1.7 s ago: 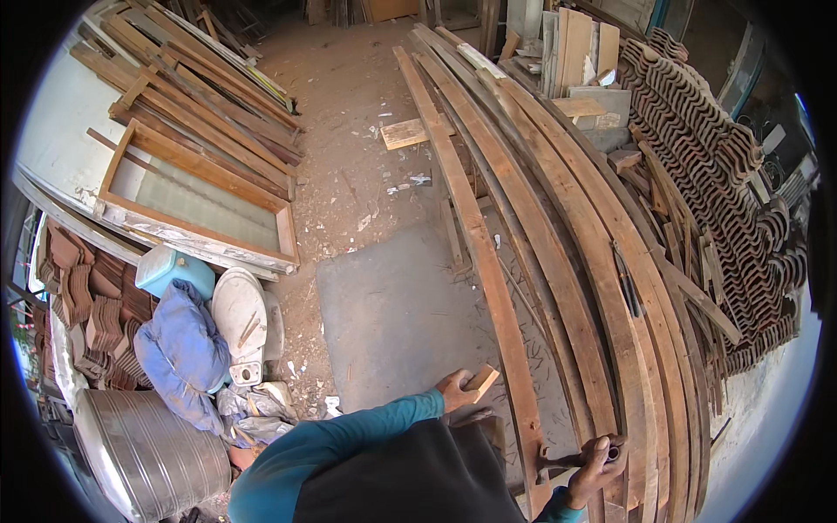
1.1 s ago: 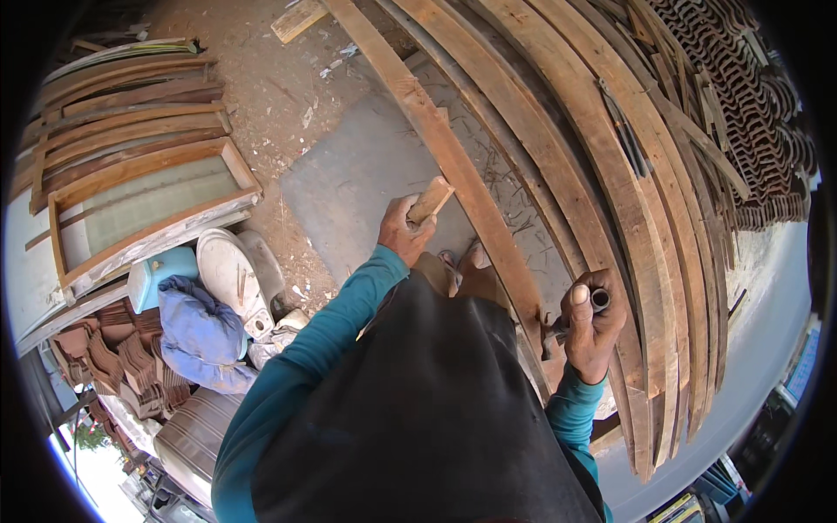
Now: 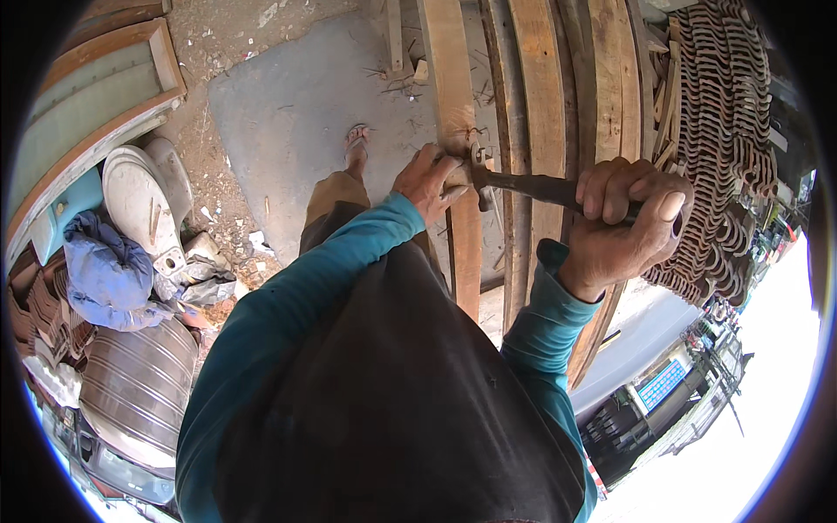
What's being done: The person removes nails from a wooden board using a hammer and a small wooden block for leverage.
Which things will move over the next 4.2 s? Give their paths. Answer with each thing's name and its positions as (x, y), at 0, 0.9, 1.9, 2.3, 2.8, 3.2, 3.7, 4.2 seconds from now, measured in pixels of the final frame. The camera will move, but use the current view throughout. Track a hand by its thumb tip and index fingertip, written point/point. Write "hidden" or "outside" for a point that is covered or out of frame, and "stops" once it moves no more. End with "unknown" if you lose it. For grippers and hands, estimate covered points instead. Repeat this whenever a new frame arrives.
claw hammer with dark pipe handle: (543, 188) (597, 318) (602, 311) (584, 338) (576, 329) (577, 389) (591, 390) (628, 273)
small wooden block: (459, 173) (584, 308) (549, 293) (536, 312) (564, 318) (581, 372) (593, 353) (553, 220)
left hand: (459, 190)/(456, 161) (497, 92)/(449, 90) (477, 216)/(480, 191) (471, 239)/(474, 222) (483, 228)/(482, 209) (517, 271)/(513, 257) (521, 249)/(510, 214) (474, 182)/(481, 155)
right hand: (680, 185)/(642, 184) (637, 357)/(617, 338) (668, 311)/(638, 299) (630, 363)/(613, 347) (611, 364)/(599, 357) (605, 422)/(594, 412) (622, 408)/(610, 400) (710, 254)/(678, 273)

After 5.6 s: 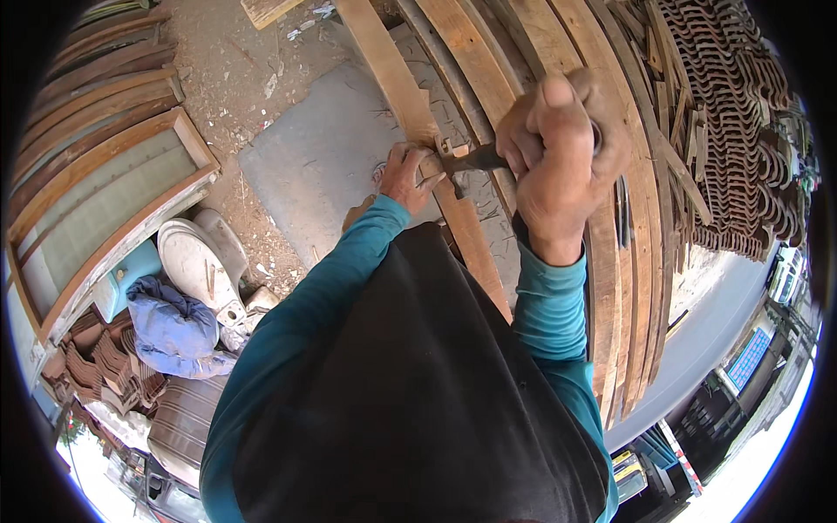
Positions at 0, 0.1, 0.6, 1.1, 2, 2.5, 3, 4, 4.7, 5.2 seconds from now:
claw hammer with dark pipe handle: (484, 157) (496, 156) (518, 246) (592, 357) (514, 426) (158, 337) (212, 124) outside outside outside
small wooden block: (437, 163) (431, 165) (446, 175) (451, 228) (492, 243) (236, 156) (198, 10) outside stops
left hand: (439, 176)/(429, 153) (436, 181)/(426, 156) (433, 185)/(433, 160) (451, 246)/(440, 224) (479, 256)/(475, 233) (224, 173)/(254, 172) (181, 35)/(194, 21) outside outside outside
right hand: (556, 85)/(552, 130) (542, 75)/(544, 117) (589, 338)/(568, 325) (645, 417)/(628, 400) (541, 445)/(535, 431) (221, 442)/(225, 405) (205, 151)/(228, 134) outside outside outside

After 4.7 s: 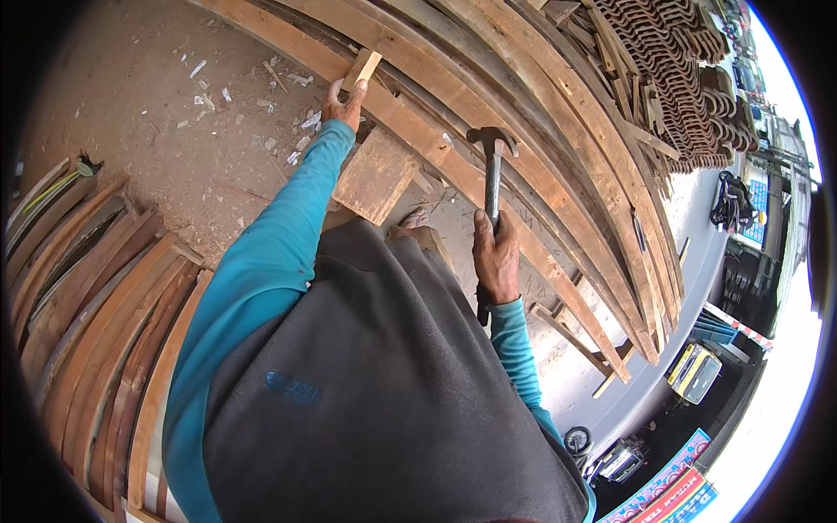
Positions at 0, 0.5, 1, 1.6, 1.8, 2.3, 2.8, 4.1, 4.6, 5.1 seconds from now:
claw hammer with dark pipe handle: (492, 196) (466, 207) (507, 211) (488, 227) (495, 228) (551, 247) (555, 278) outside outside outside
small wooden block: (360, 72) (365, 82) (362, 85) (358, 131) (368, 165) (360, 184) (359, 163) (280, 36) (293, 43) (291, 48)
left hand: (366, 83)/(347, 80) (368, 97)/(353, 92) (365, 96)/(348, 93) (355, 142)/(336, 133) (363, 176)/(350, 159) (383, 203)/(379, 175) (395, 194)/(389, 163) (254, 30)/(238, 24) (245, 37)/(230, 26) (236, 26)/(222, 26)
right hand: (480, 212)/(485, 229) (457, 225)/(466, 232) (481, 228)/(483, 234) (475, 247)/(475, 262) (484, 244)/(481, 260) (544, 256)/(534, 261) (555, 283)/(550, 265) outside outside unknown

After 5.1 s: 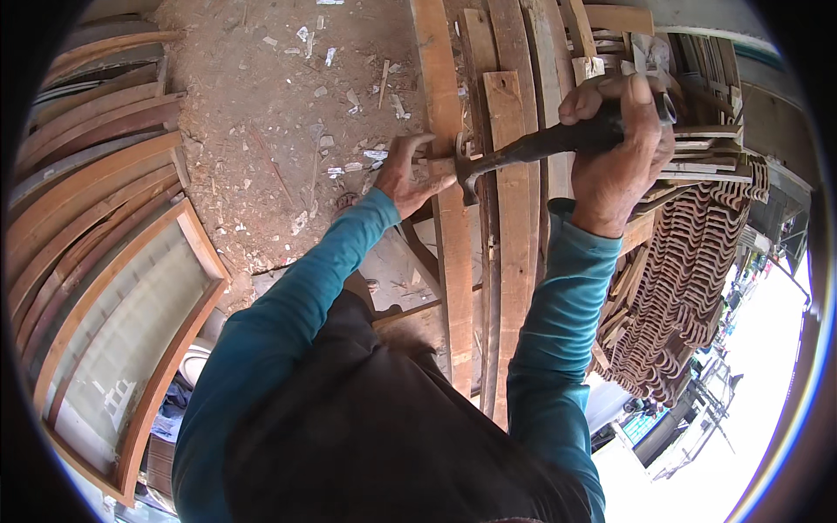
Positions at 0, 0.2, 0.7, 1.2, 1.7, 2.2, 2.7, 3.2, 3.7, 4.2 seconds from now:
claw hammer with dark pipe handle: (539, 145) (564, 147) (632, 176) (648, 205) (614, 230) (575, 270) (579, 322) (599, 335) (561, 343) (559, 451)
small wooden block: (439, 169) (445, 168) (445, 168) (445, 168) (445, 168) (445, 168) (450, 183) (445, 197) (448, 192) (438, 292)
left hand: (447, 175)/(430, 135) (453, 86)/(400, 69) (479, 78)/(433, 59) (473, 80)/(420, 60) (469, 85)/(414, 68) (474, 108)/(418, 92) (472, 211)/(462, 162) (465, 230)/(467, 211) (464, 232)/(468, 211) (474, 355)/(475, 333)
right hand: (643, 77)/(617, 87) (707, 58)/(682, 82) (689, 103)/(681, 129) (693, 170)/(676, 180) (706, 214)/(674, 232) (635, 278)/(620, 292) (623, 370)/(603, 359) (633, 363)/(610, 365) (610, 391)/(591, 390) (577, 482)/(569, 478)

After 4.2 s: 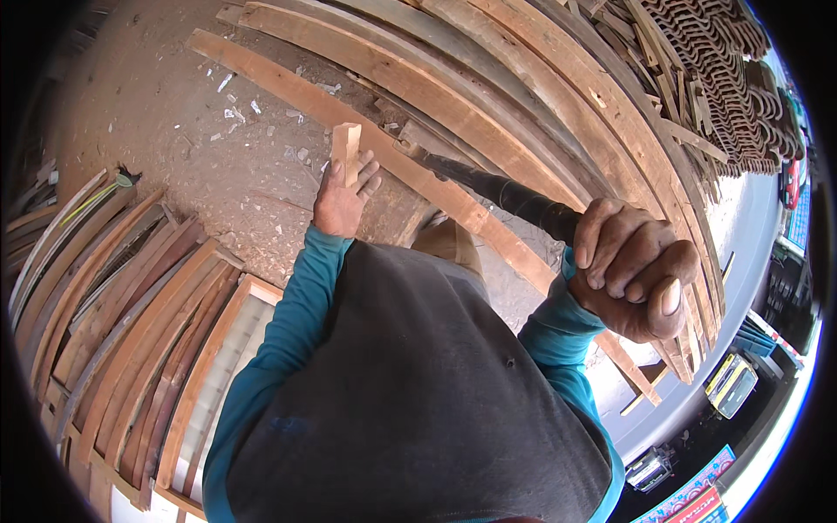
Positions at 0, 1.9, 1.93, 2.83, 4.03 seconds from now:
claw hammer with dark pipe handle: (504, 194) (580, 410) (580, 410) (565, 399) (544, 398)
small wooden block: (345, 153) (548, 361) (548, 362) (526, 339) (480, 227)
long narrow wooden board: (504, 241) (584, 299) (585, 304) (552, 280) (552, 280)
left hand: (335, 163)/(352, 148) (549, 299)/(583, 284) (548, 302)/(577, 287) (539, 390)/(550, 363) (487, 284)/(465, 264)
right hand: (676, 289)/(647, 286) (583, 405)/(586, 398) (582, 405)/(585, 398) (562, 390)/(568, 379) (576, 393)/(570, 382)

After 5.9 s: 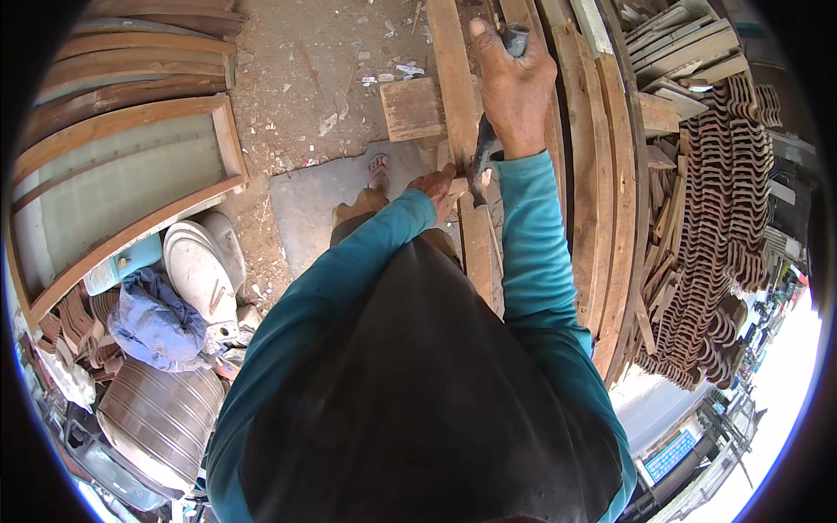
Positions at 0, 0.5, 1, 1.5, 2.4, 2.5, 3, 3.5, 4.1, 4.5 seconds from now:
claw hammer with dark pipe handle: (485, 135) (532, 182) (577, 214) (586, 227) (590, 399) (570, 411) (475, 436) (436, 496) (441, 499) (442, 508)
small wooden block: (456, 187) (452, 200) (461, 187) (469, 190) (534, 236) (529, 240) (499, 270) (476, 397) (492, 456) (485, 458)
left hand: (451, 194)/(447, 178) (452, 204)/(453, 180) (460, 200)/(453, 173) (463, 194)/(465, 174) (534, 236)/(526, 247) (529, 240)/(519, 250) (495, 283)/(482, 266) (473, 408)/(474, 389) (485, 456)/(496, 456) (482, 456)/(494, 459)
right hand: (480, 26)/(493, 56) (519, 121)/(531, 149) (566, 169)/(573, 198) (583, 221)/(582, 240) (597, 400)/(584, 400) (577, 409)/(569, 408) (488, 430)/(473, 430) (448, 494)/(438, 493) (446, 501)/(441, 499) (442, 513)/(439, 508)

